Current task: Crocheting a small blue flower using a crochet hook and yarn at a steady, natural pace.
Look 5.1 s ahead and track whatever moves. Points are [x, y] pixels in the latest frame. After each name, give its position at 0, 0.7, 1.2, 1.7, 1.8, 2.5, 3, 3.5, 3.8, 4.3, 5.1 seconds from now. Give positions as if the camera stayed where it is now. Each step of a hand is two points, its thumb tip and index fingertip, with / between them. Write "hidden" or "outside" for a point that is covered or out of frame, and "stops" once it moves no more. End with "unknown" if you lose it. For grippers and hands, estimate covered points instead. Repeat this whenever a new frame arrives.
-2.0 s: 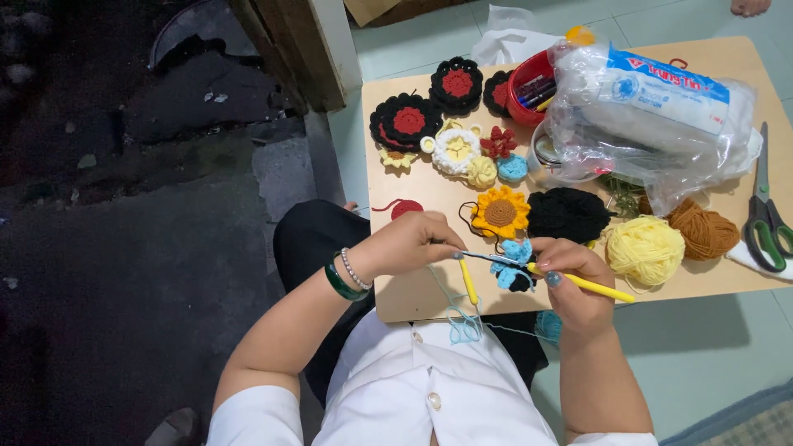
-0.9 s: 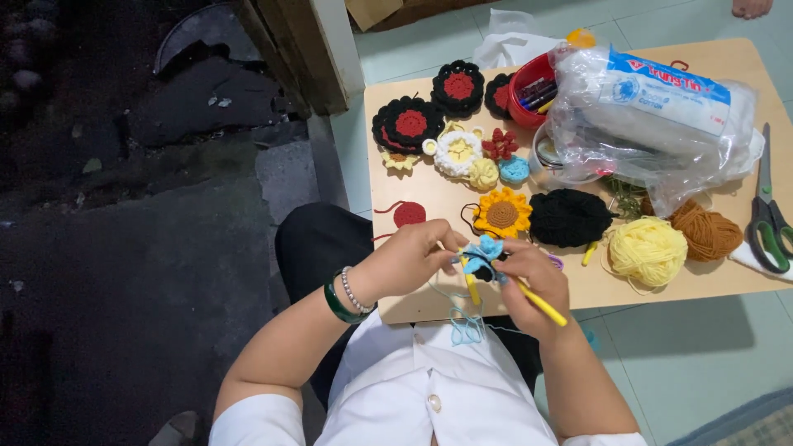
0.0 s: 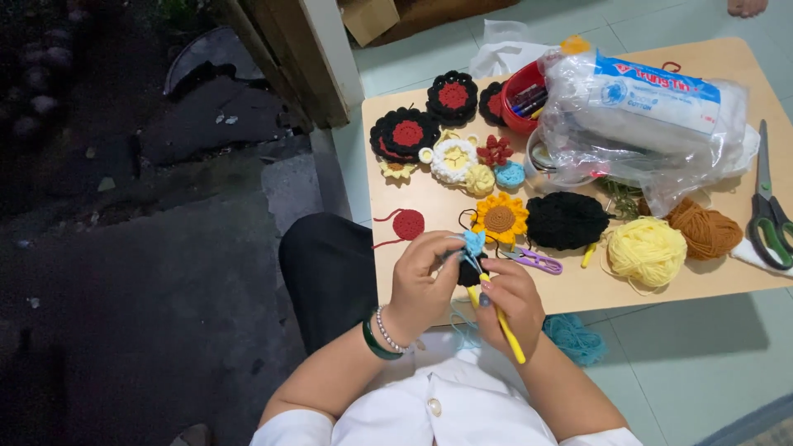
yellow-handled crochet hook: [499, 315] [502, 317] [509, 306] [499, 315] [507, 313] [530, 328] [534, 332] [545, 290] [537, 300] [527, 297] [535, 275]
blue and black crocheted flower: [472, 258] [465, 255] [470, 252] [464, 256] [462, 258] [468, 270] [470, 278] [480, 284] [479, 279] [473, 281] [477, 267]
left hand: [457, 255]/[460, 241] [453, 257]/[454, 236] [456, 261]/[453, 239] [454, 256]/[447, 223] [452, 257]/[446, 224] [452, 269]/[462, 234] [454, 275]/[473, 242] [468, 279]/[477, 241] [464, 276]/[468, 231] [459, 255]/[463, 229] [449, 278]/[461, 265]
right hand: [486, 294]/[482, 285] [490, 303]/[486, 288] [499, 293]/[488, 272] [488, 304]/[481, 292] [495, 302]/[488, 287] [512, 304]/[496, 297] [521, 315]/[497, 306] [532, 294]/[514, 288] [515, 294]/[503, 286] [507, 296]/[500, 291] [509, 277]/[499, 269]

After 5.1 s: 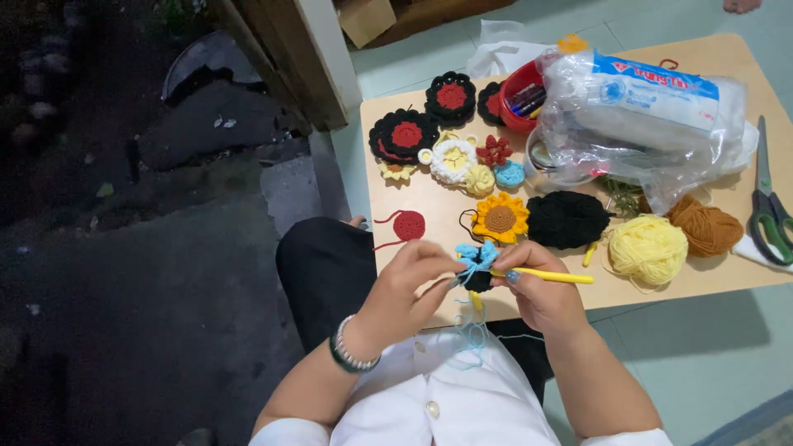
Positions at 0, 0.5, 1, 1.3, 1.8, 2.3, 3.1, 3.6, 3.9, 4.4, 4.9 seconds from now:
yellow-handled crochet hook: [535, 274] [532, 274] [523, 267] [531, 264] [541, 265] [539, 264] [544, 308] [547, 302] [540, 288] [558, 282] [558, 293]
blue and black crocheted flower: [477, 266] [475, 274] [479, 270] [484, 263] [485, 250] [487, 258] [482, 282] [474, 284] [481, 285] stops
left hand: [450, 278]/[462, 265] [452, 270]/[459, 264] [450, 279]/[457, 276] [439, 276]/[450, 269] [452, 305]/[466, 312] [485, 284]/[483, 230] [474, 274]/[477, 230] [466, 259]/[470, 229] [459, 263]/[465, 230] [454, 275]/[486, 276] [497, 299]/[474, 241]
right hand: [510, 276]/[500, 268] [516, 279]/[503, 275] [524, 274]/[516, 267] [524, 269]/[518, 262] [518, 264]/[515, 260] [523, 267]/[520, 259] [512, 296]/[501, 292] [515, 297]/[513, 289] [516, 283]/[515, 279] [528, 279]/[530, 275] [526, 288]/[524, 282]

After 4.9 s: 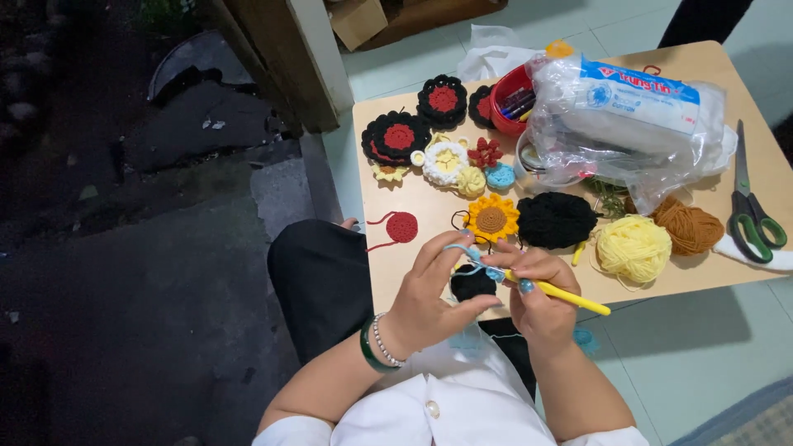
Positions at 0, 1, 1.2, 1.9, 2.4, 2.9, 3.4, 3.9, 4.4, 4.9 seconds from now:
yellow-handled crochet hook: [551, 290] [545, 251] [561, 248] [518, 343] [496, 346] [491, 337] [493, 340] [527, 339] [523, 276] [507, 275]
blue and black crocheted flower: [476, 278] [475, 287] [475, 288] [467, 281] [470, 291] [456, 301] [453, 282] [455, 271] [458, 275] [461, 270]
left hand: [493, 296]/[470, 239] [471, 287]/[461, 233] [472, 291]/[460, 235] [474, 289]/[450, 241] [473, 299]/[442, 259] [450, 298]/[462, 240] [452, 288]/[445, 229] [448, 283]/[445, 234] [453, 282]/[441, 222] [457, 277]/[434, 217]
right hand: [520, 286]/[518, 279] [531, 257]/[528, 254] [539, 259]/[532, 258] [490, 322]/[484, 309] [478, 314]/[484, 324] [469, 321]/[466, 328] [470, 316]/[475, 323] [511, 332]/[494, 326] [511, 278]/[502, 270] [490, 270]/[484, 264]

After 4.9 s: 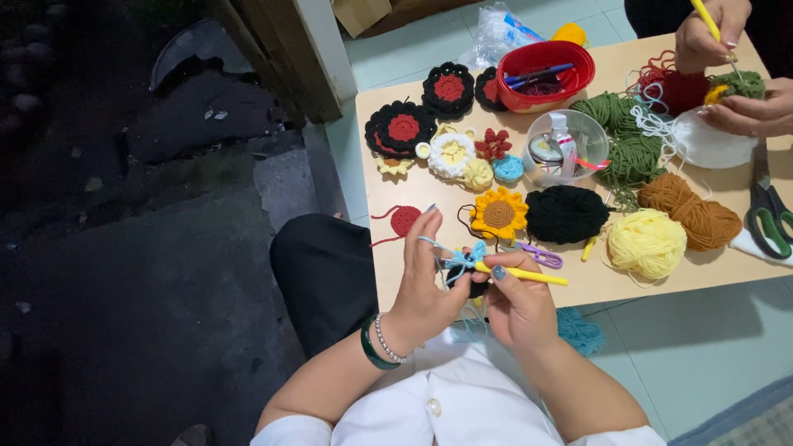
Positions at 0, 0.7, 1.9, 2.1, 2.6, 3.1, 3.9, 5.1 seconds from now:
yellow-handled crochet hook: [514, 273] [524, 257] [518, 269] [508, 269] [532, 270] [536, 248] [522, 314] [484, 325]
blue and black crocheted flower: [467, 268] [488, 275] [466, 252] [463, 246] [472, 281] [471, 301] [463, 291] [455, 278]
left hand: [463, 276]/[439, 214] [477, 312]/[464, 308] [471, 264]/[457, 229] [464, 256]/[448, 226] [473, 292]/[472, 242] [473, 307]/[485, 261] [468, 294]/[470, 258] [451, 283]/[456, 259]
right hand: [496, 268]/[490, 262] [500, 268]/[496, 264] [505, 260]/[500, 251] [500, 263]/[496, 251] [513, 276]/[505, 271] [520, 264]/[515, 269] [500, 300]/[491, 295] [468, 302]/[466, 312]

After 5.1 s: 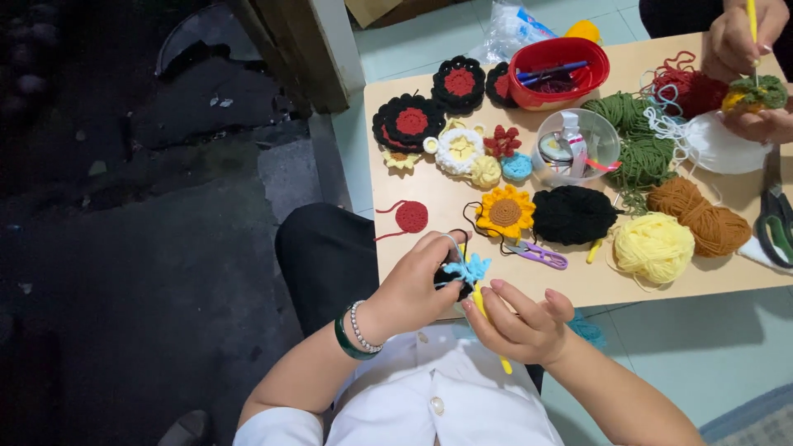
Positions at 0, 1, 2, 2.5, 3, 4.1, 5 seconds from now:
yellow-handled crochet hook: [489, 323] [533, 272] [516, 258] [501, 310] [501, 317] [537, 288] [535, 273]
blue and black crocheted flower: [461, 275] [467, 267] [452, 255] [464, 261] [463, 273] [478, 299] [474, 281]
left hand: [457, 280]/[463, 256] [457, 277]/[477, 248] [455, 265]/[460, 218] [467, 270]/[462, 217] [472, 282]/[469, 238] [482, 296]/[464, 266] [483, 278]/[462, 226]
right hand: [475, 300]/[471, 310] [520, 271]/[504, 271] [500, 255]/[491, 242] [479, 289]/[477, 288] [466, 287]/[466, 295] [502, 291]/[492, 288] [506, 273]/[499, 268]

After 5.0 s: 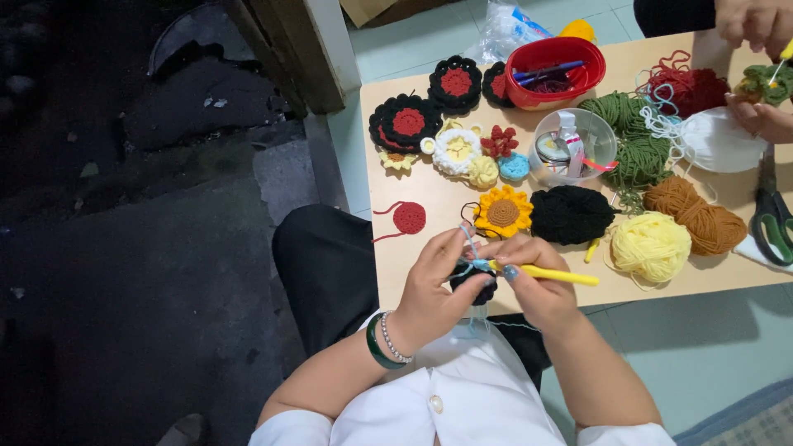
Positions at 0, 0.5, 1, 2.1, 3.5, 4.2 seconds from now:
yellow-handled crochet hook: [535, 271] [562, 269] [554, 279] [565, 287] [568, 236] [531, 353]
blue and black crocheted flower: [475, 280] [499, 267] [507, 270] [500, 261] [488, 289] [482, 293]
left hand: [484, 278]/[462, 225] [489, 290]/[441, 214] [498, 338]/[495, 299] [513, 286]/[487, 213] [493, 312]/[495, 248] [496, 307]/[480, 243]
right hand: [506, 272]/[499, 267] [526, 261]/[516, 260] [527, 276]/[518, 269] [528, 276]/[515, 266] [548, 252]/[541, 255] [508, 320]/[504, 316]

